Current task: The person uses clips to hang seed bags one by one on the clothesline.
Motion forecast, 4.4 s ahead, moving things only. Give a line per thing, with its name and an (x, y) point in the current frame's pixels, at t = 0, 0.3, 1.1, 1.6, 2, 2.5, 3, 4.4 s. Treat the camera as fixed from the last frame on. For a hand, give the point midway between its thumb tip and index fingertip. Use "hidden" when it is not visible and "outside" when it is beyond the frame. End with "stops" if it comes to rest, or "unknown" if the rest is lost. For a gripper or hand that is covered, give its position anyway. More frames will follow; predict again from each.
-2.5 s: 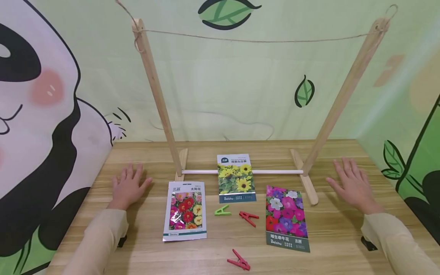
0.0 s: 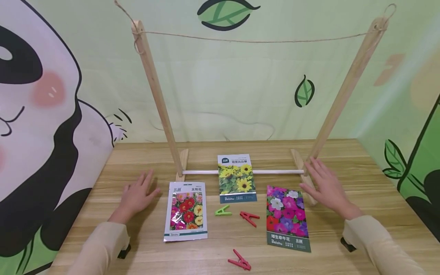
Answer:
left hand: (159, 176) (160, 176) (164, 177) (166, 177) (167, 177) (169, 177) (173, 178) (177, 179)
right hand: (293, 170) (289, 171) (282, 175) (277, 177) (274, 179) (269, 181) (265, 183) (252, 188)

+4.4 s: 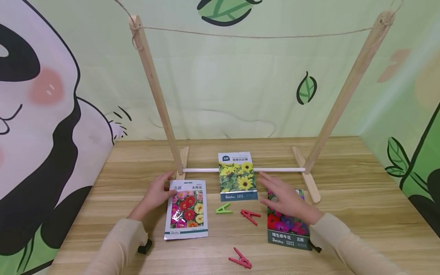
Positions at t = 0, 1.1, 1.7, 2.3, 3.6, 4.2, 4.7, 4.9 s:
right hand: (253, 186) (242, 192) (235, 195) (230, 198) (222, 202) stops

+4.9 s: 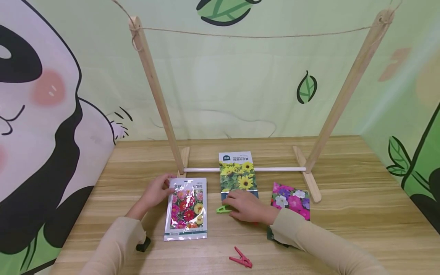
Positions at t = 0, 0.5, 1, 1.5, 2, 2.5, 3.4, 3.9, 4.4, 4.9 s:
white seed packet with red flowers: (186, 209) (186, 209) (186, 208) (186, 207) (187, 206) (187, 206) (189, 205) (190, 205) (193, 204) (194, 204)
green clothespin: (225, 209) (225, 209) (225, 208) (227, 204) (229, 201) (231, 196) (233, 186) (233, 182) (234, 175) (235, 171)
left hand: (177, 180) (176, 179) (175, 179) (175, 178) (176, 177) (177, 175) (179, 174) (180, 173) (182, 172) (183, 172)
right hand: (222, 204) (223, 204) (223, 200) (224, 198) (226, 195) (227, 191) (229, 183) (229, 178) (230, 171) (230, 167)

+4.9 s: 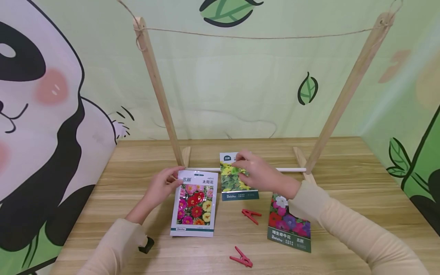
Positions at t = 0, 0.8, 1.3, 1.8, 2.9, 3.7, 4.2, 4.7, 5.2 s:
white seed packet with red flowers: (195, 203) (198, 201) (201, 201) (201, 200) (201, 188) (204, 176) (205, 170) (206, 165) (206, 159)
green clothespin: (236, 171) (237, 162) (238, 158) (238, 156) (237, 148) (236, 141) (235, 137) (233, 133) (233, 127)
left hand: (185, 171) (187, 170) (189, 170) (189, 169) (189, 161) (189, 150) (190, 144) (189, 140) (188, 134)
right hand: (231, 167) (232, 159) (231, 156) (229, 155) (228, 148) (229, 141) (227, 137) (226, 133) (226, 128)

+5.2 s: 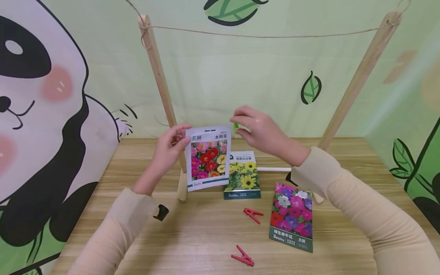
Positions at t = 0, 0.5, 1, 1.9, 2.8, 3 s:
white seed packet with red flowers: (208, 158) (208, 150) (206, 145) (204, 131) (203, 116) (203, 114)
green clothespin: (236, 126) (236, 119) (236, 114) (236, 101) (235, 88) (237, 84)
left hand: (191, 133) (189, 126) (186, 120) (182, 107) (178, 90) (176, 87)
right hand: (229, 127) (229, 120) (228, 115) (228, 105) (230, 90) (231, 87)

